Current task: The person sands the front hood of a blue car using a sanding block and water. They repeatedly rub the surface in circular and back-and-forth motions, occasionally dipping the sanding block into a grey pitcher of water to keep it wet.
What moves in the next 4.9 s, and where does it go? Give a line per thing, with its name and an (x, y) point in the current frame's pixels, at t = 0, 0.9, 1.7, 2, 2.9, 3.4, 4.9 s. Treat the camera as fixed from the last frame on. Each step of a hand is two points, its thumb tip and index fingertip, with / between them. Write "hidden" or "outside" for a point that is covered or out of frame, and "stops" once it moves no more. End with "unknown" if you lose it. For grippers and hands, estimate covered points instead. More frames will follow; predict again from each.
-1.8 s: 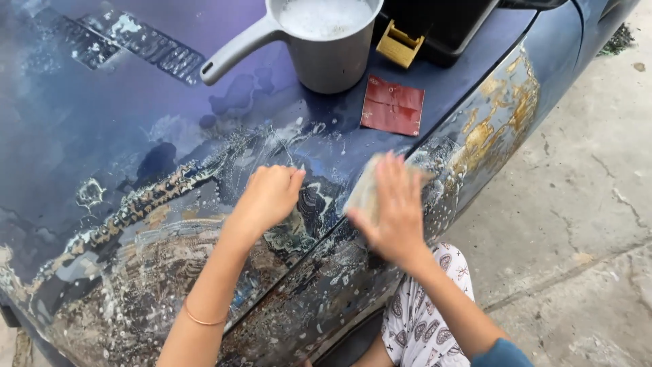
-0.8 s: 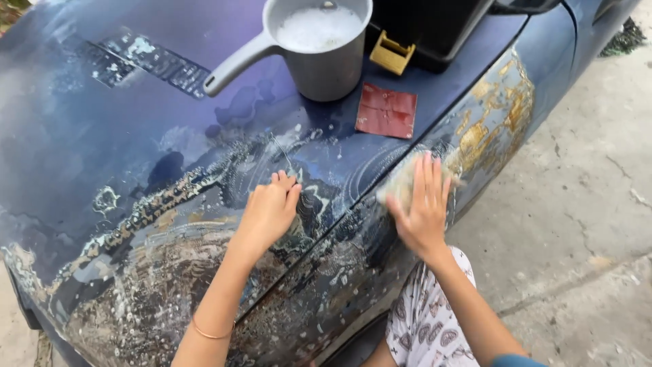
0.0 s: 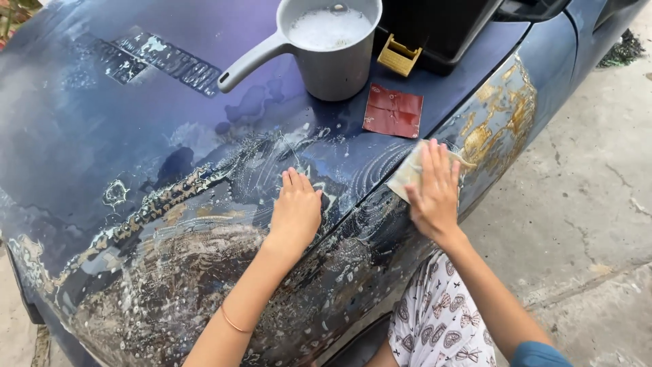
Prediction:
beige sandpaper sheet: (422, 175) (429, 186) (446, 174) (428, 182) (458, 168) (418, 178) (445, 162)
left hand: (320, 194)/(301, 178) (379, 194)/(373, 159) (376, 196)/(376, 167) (376, 193)/(376, 165) (362, 190)/(376, 166) (370, 190)/(374, 165) (363, 186)/(362, 168)
right hand: (405, 186)/(423, 146) (407, 202)/(421, 161) (420, 191)/(440, 149) (397, 204)/(412, 161) (435, 181)/(463, 144) (386, 187)/(414, 145) (419, 167)/(439, 136)

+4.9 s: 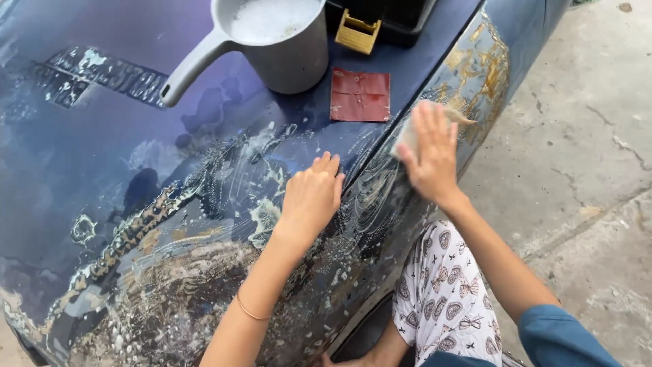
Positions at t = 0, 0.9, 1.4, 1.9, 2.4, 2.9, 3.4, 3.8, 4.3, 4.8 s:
beige sandpaper sheet: (424, 136) (430, 149) (445, 119) (453, 140) (459, 120) (438, 148) (435, 127) (418, 136) (437, 120) (367, 167)
left hand: (340, 178)/(337, 158) (358, 182)/(347, 152) (348, 178)/(344, 153) (346, 175)/(346, 153) (344, 175)/(345, 155) (343, 174)/(346, 153) (344, 174)/(345, 152) (342, 174)/(345, 151) (341, 174)/(344, 152) (267, 221)/(275, 198)
right hand: (398, 146)/(414, 109) (408, 169)/(416, 125) (426, 129)/(437, 93) (443, 156)/(445, 115) (448, 130)/(458, 91) (411, 184)/(422, 125) (410, 148)/(419, 101) (396, 153)/(408, 110) (418, 130)/(433, 93) (335, 193)/(349, 143)

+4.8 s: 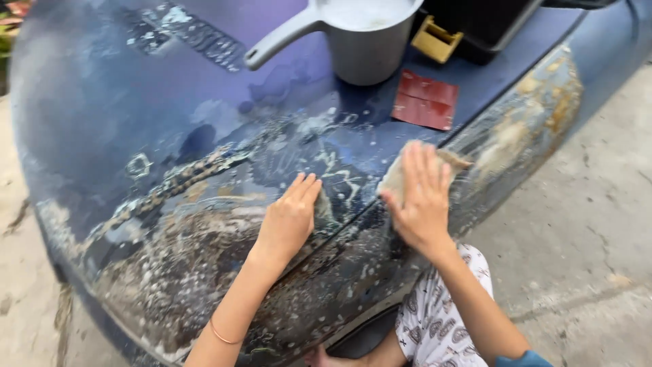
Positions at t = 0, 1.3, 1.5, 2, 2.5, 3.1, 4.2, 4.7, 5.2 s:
beige sandpaper sheet: (416, 175) (305, 233) (342, 190) (297, 181) (336, 196) (433, 196) (495, 144) (506, 127) (479, 168)
left hand: (306, 204)/(319, 185) (248, 214)/(259, 208) (250, 222)/(259, 209) (249, 220)/(260, 205) (245, 219)/(258, 205) (366, 222)/(394, 199) (388, 206)/(409, 190) stops
right hand: (378, 193)/(403, 149) (269, 289)/(278, 219) (294, 222)/(325, 168) (273, 216)/(268, 172) (298, 231)/(314, 179) (400, 213)/(426, 169) (470, 147)/(492, 116) (486, 127)/(513, 100) (451, 179)/(479, 140)

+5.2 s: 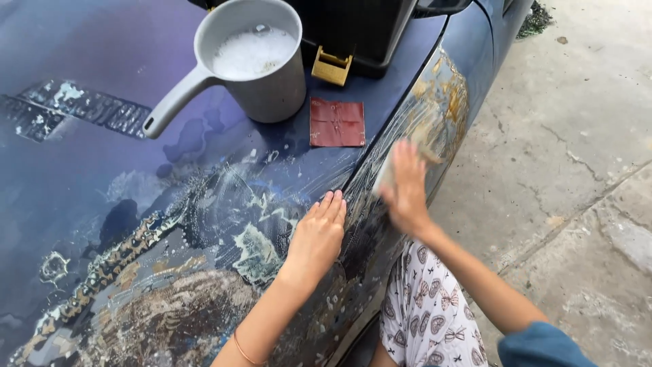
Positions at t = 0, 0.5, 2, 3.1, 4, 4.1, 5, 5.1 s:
beige sandpaper sheet: (401, 168) (415, 152) (394, 170) (391, 179) (382, 190) stops
left hand: (334, 226)/(343, 203) (334, 230)/(344, 204) (335, 225)/(342, 203) (342, 223)/(347, 197) (375, 231)/(374, 202) stops
right hand: (380, 186)/(394, 143) (395, 160)/(414, 127) (370, 188)/(378, 145) (377, 205)/(373, 156) (412, 174)/(405, 140) (424, 155)/(419, 126) (418, 160)/(414, 127) (412, 173)/(409, 139)

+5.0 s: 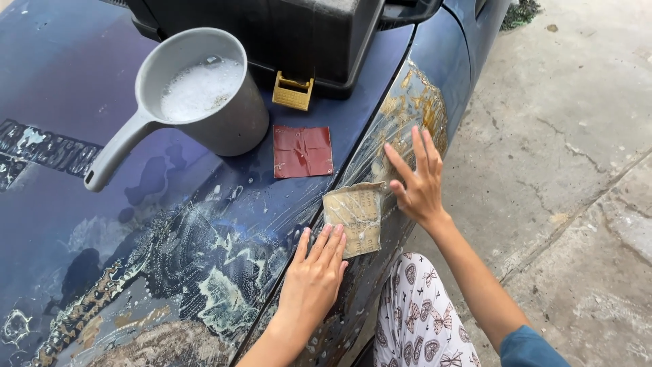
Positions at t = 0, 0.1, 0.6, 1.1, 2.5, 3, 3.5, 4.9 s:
beige sandpaper sheet: (354, 219) (354, 219) (354, 219) (360, 200) (382, 162) (329, 222) (228, 325) outside
left hand: (348, 265)/(347, 233) (346, 263)/(346, 233) (344, 263)/(346, 233) (331, 263)/(326, 228) (321, 266)/(315, 229) (294, 294)/(288, 261) outside outside
right hand: (392, 182)/(387, 145) (387, 195)/(382, 158) (390, 188)/(385, 152) (332, 224)/(343, 178) (352, 181)/(369, 134) (299, 264)/(304, 207) outside/(185, 338) outside/(191, 319)

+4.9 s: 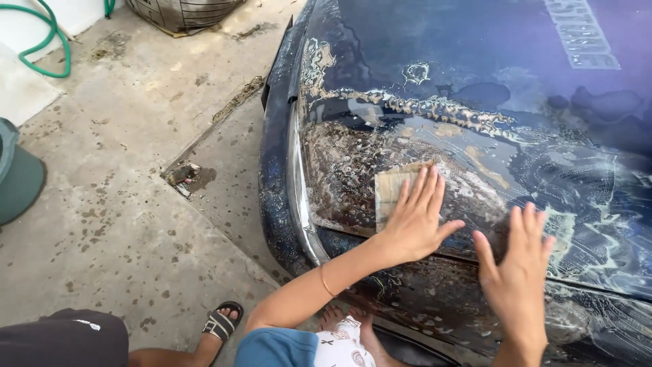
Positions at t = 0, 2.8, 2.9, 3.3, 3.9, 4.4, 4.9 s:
beige sandpaper sheet: (401, 196) (367, 161) (369, 168) (361, 183) (351, 154) (338, 168) (363, 212)
left hand: (463, 220)/(443, 173) (396, 159)/(373, 135) (399, 169)/(379, 143) (383, 175)/(377, 148) (371, 145)/(373, 140) (355, 152)/(351, 142) (381, 196)/(374, 168)

